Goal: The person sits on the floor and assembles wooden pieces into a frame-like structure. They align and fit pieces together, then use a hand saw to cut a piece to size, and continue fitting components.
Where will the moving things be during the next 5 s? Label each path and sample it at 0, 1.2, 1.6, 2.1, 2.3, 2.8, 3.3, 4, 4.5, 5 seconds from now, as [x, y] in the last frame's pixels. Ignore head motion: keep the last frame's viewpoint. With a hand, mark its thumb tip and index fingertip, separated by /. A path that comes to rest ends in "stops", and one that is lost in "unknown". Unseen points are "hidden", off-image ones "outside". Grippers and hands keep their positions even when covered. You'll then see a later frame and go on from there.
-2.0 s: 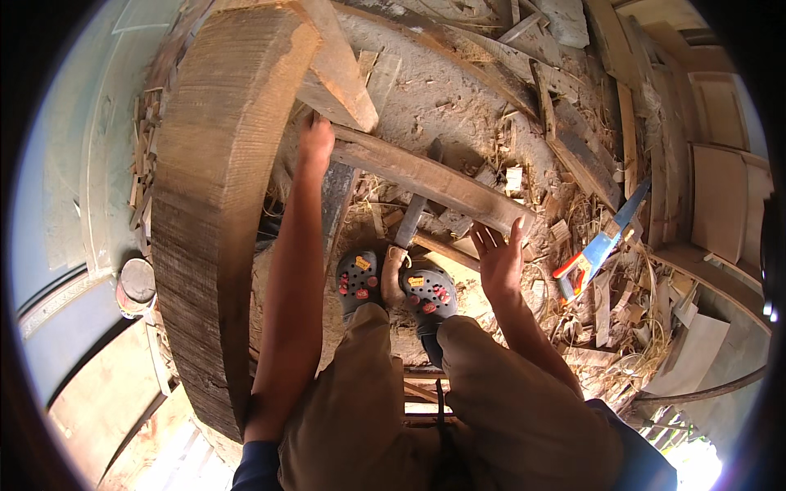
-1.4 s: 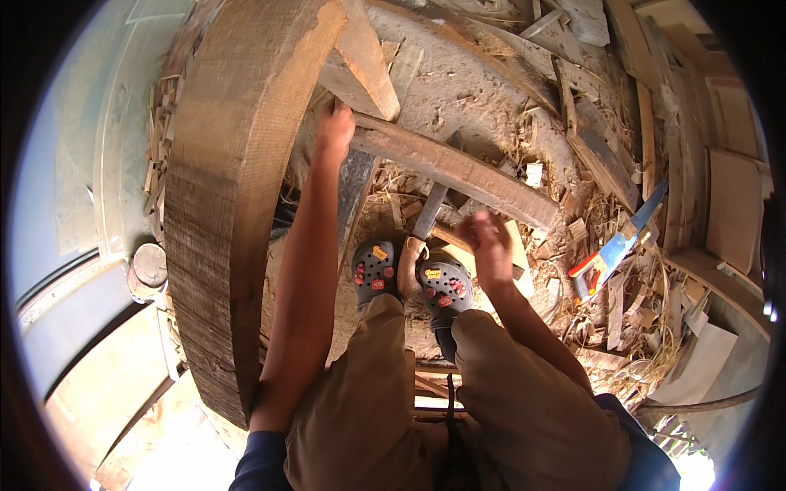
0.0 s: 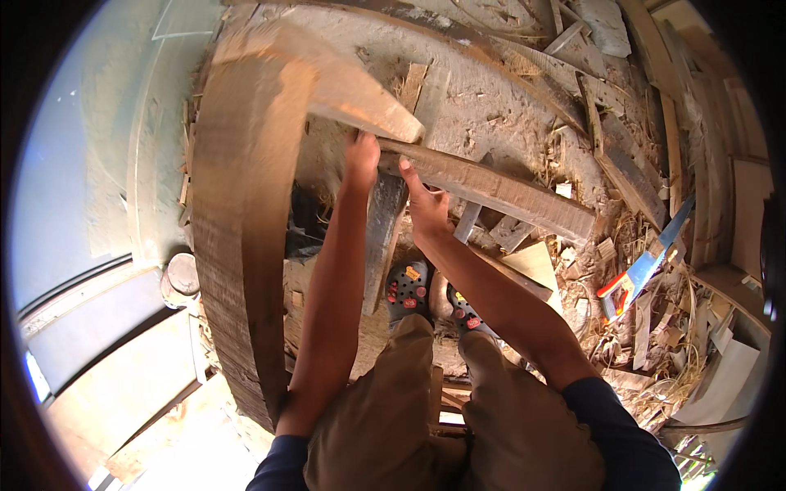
U-shaped wooden frame: [258, 147] [212, 171] [170, 287] [256, 485] outside outside outside [332, 408] [298, 420] [286, 359]
short wooden beam: [489, 187] [487, 284] [403, 376] [367, 456] [377, 465] [384, 490] outside [401, 421] [384, 446] [375, 424]
left hand: [372, 128]/[363, 119] [280, 108]/[319, 85] [154, 172]/[134, 129] unknown
right hand: [403, 162]/[418, 163] [324, 188]/[403, 106] [279, 247]/[127, 130] unknown

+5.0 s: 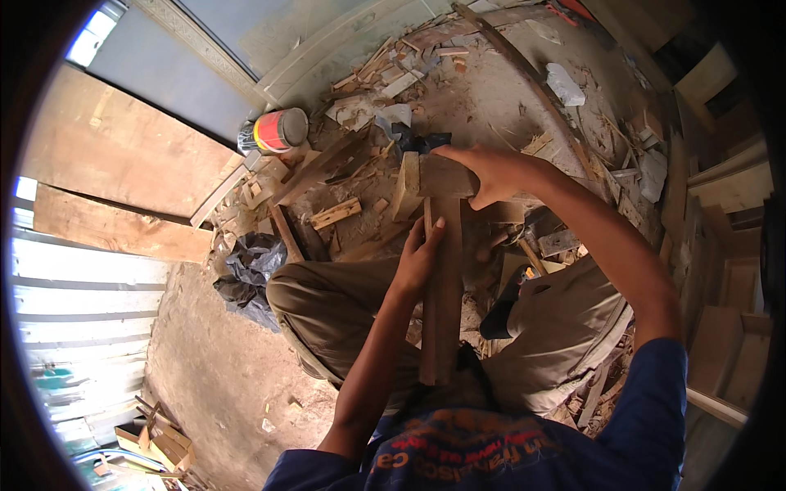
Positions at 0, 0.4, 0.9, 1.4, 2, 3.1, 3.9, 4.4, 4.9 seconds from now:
U-shaped wooden frame: [452, 182] [462, 179] [490, 194] [494, 192] [500, 192] [498, 192] [492, 188] stops
short wooden beam: [442, 290] [464, 291] [452, 286] stops
left hand: [440, 219]/[437, 215] [461, 214]/[455, 210] [448, 221]/[455, 223] [445, 217]/[456, 221] [435, 219]/[445, 221] [437, 217]/[449, 220] [436, 214]/[451, 220] [436, 216]/[443, 215] [437, 219]/[442, 220]
right hand: [478, 204]/[436, 155] [490, 196]/[456, 148] [471, 213]/[448, 166] [437, 181]/[457, 177] [440, 181]/[459, 174] [441, 181]/[454, 177] [462, 143]/[466, 139] [494, 231]/[492, 242] [476, 236]/[501, 237]

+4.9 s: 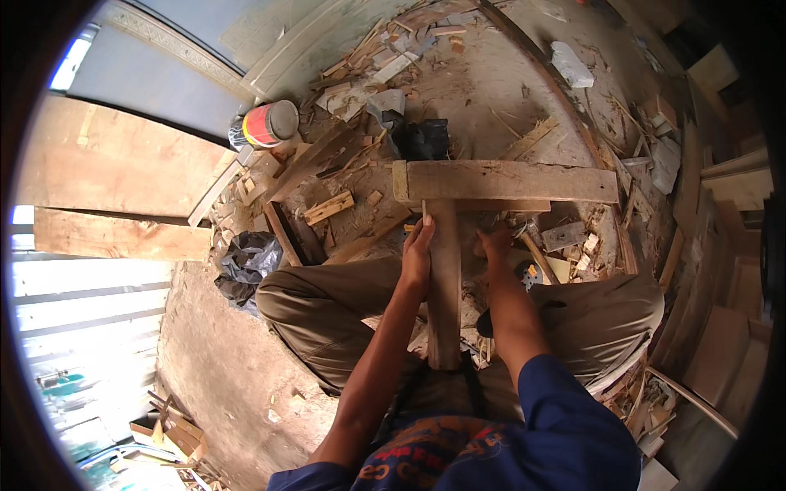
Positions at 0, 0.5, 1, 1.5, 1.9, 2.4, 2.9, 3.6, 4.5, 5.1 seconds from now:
U-shaped wooden frame: [485, 184] [475, 171] [484, 174] [481, 178] [483, 202] [485, 196] stops
short wooden beam: [443, 285] [435, 275] [453, 274] [459, 274] [458, 294] [462, 286] [462, 288] [458, 287] [453, 292] [451, 293]
long knife with wooden handle: hidden [514, 237] [628, 246] [397, 127] [394, 165] [392, 151] [397, 158] [538, 140] [529, 225] [535, 226]
left hand: [426, 219]/[433, 217] [422, 209]/[428, 209] [434, 208]/[434, 206] [439, 212]/[439, 209] [442, 228]/[441, 225] [451, 212]/[451, 209] [438, 201]/[449, 213] [430, 201]/[446, 214] [425, 201]/[452, 213] [424, 201]/[450, 214]
right hand: [474, 228]/[502, 227] [512, 229]/[523, 236] [579, 236]/[591, 238] [428, 161]/[446, 140] [440, 200]/[450, 166] [443, 195]/[452, 156] [442, 197]/[451, 161] [590, 198]/[597, 174] [587, 243]/[599, 229] [607, 246]/[610, 232]

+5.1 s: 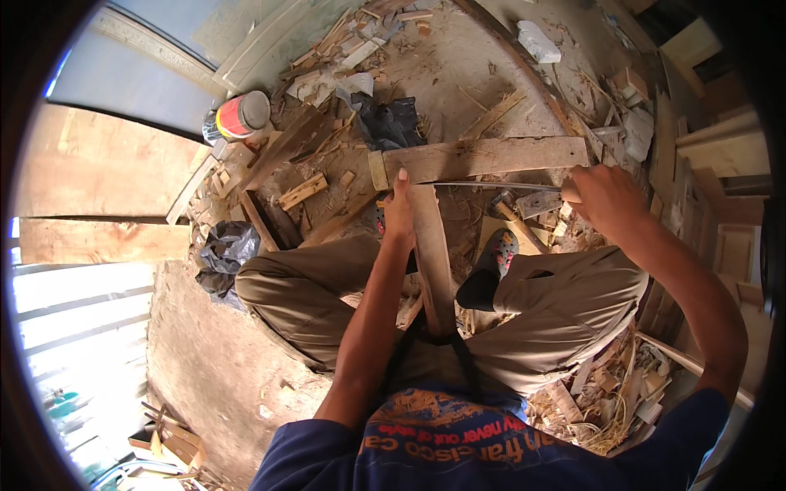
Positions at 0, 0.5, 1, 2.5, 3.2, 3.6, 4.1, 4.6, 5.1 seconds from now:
U-shaped wooden frame: [464, 160] [467, 158] [467, 158] [472, 162] [424, 181] [429, 189] [459, 156] stops
short wooden beam: [431, 260] [433, 258] [434, 260] [437, 260] [437, 274] [441, 282] [429, 252] stops
long knife with wooden handle: [510, 185] [536, 198] [506, 184] [530, 215] hidden hidden [517, 226] stops
left hand: [398, 169]/[426, 183] [400, 168]/[426, 180] [400, 168]/[426, 183] [405, 172]/[428, 185] [425, 228]/[429, 240] [437, 236]/[435, 247] [394, 165]/[423, 178] [394, 154]/[425, 169] [394, 158]/[418, 169]
right hand: [584, 202]/[586, 187] [609, 235]/[617, 213] [575, 197]/[578, 188] [560, 229]/[561, 217] [426, 196]/[426, 152] [430, 198]/[431, 160] [416, 163]/[427, 138] stops

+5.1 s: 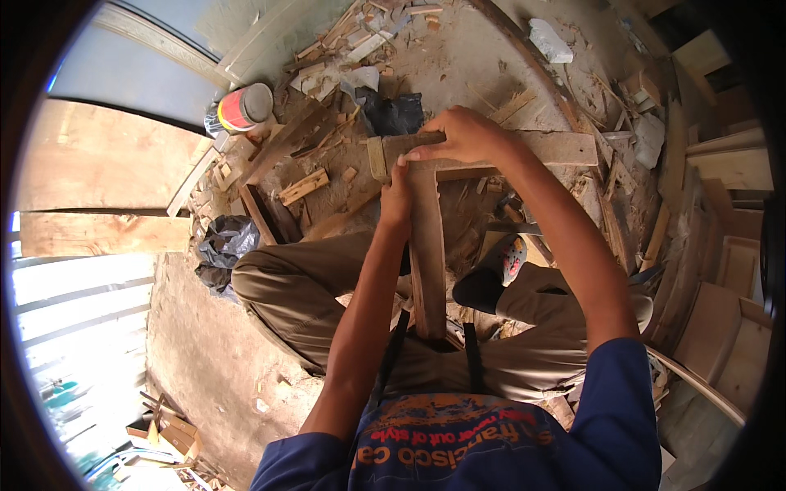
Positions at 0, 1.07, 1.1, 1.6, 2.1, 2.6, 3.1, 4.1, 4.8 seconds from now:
U-shaped wooden frame: [461, 153] [457, 151] [458, 150] [392, 90] [364, 106] [357, 114] [355, 117] [348, 136] [373, 134]
short wooden beam: [426, 252] [421, 256] [421, 256] [388, 254] [375, 260] [374, 257] [373, 260] [371, 250] [391, 254]
left hand: [395, 157]/[420, 168] [402, 167]/[426, 184] [405, 172]/[427, 191] [323, 198]/[375, 193] [309, 207]/[361, 198] [304, 211]/[351, 198] [299, 218]/[342, 202] [294, 222]/[328, 201] [300, 216]/[347, 195]
right hand: [415, 161]/[432, 132] [470, 168]/[456, 121] [469, 166]/[457, 118] [427, 90]/[419, 39] [375, 101]/[351, 62] [389, 104]/[351, 74] [373, 121]/[351, 80] [409, 153]/[422, 92] [473, 164]/[501, 104]

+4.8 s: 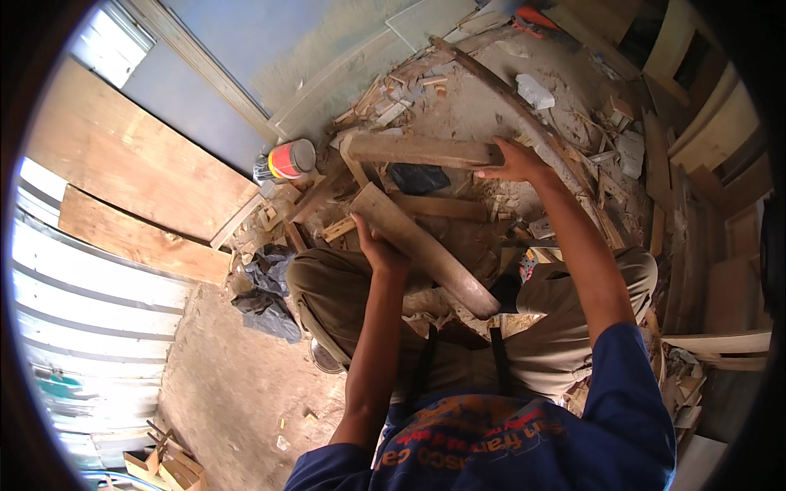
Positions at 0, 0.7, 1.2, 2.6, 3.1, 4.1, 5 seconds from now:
U-shaped wooden frame: [405, 166] [485, 158] stops
short wooden beam: [425, 249] [580, 106] [645, 167] [629, 237] [631, 244] stops
hand saw with orange handle: hidden hidden [632, 284] [632, 284] [622, 301] [640, 253] [627, 230]
left hand: [353, 217]/[389, 204] [504, 42]/[533, 35] [628, 149]/[641, 91] [600, 222]/[610, 204] [602, 224]/[616, 207] [603, 226]/[615, 212] [610, 226]/[613, 213]
right hand: [480, 179]/[495, 136] [591, 214]/[623, 155] [665, 226]/[678, 188] [583, 314]/[604, 310] [575, 330]/[580, 334] [608, 294]/[608, 293] [594, 263]/[591, 267]

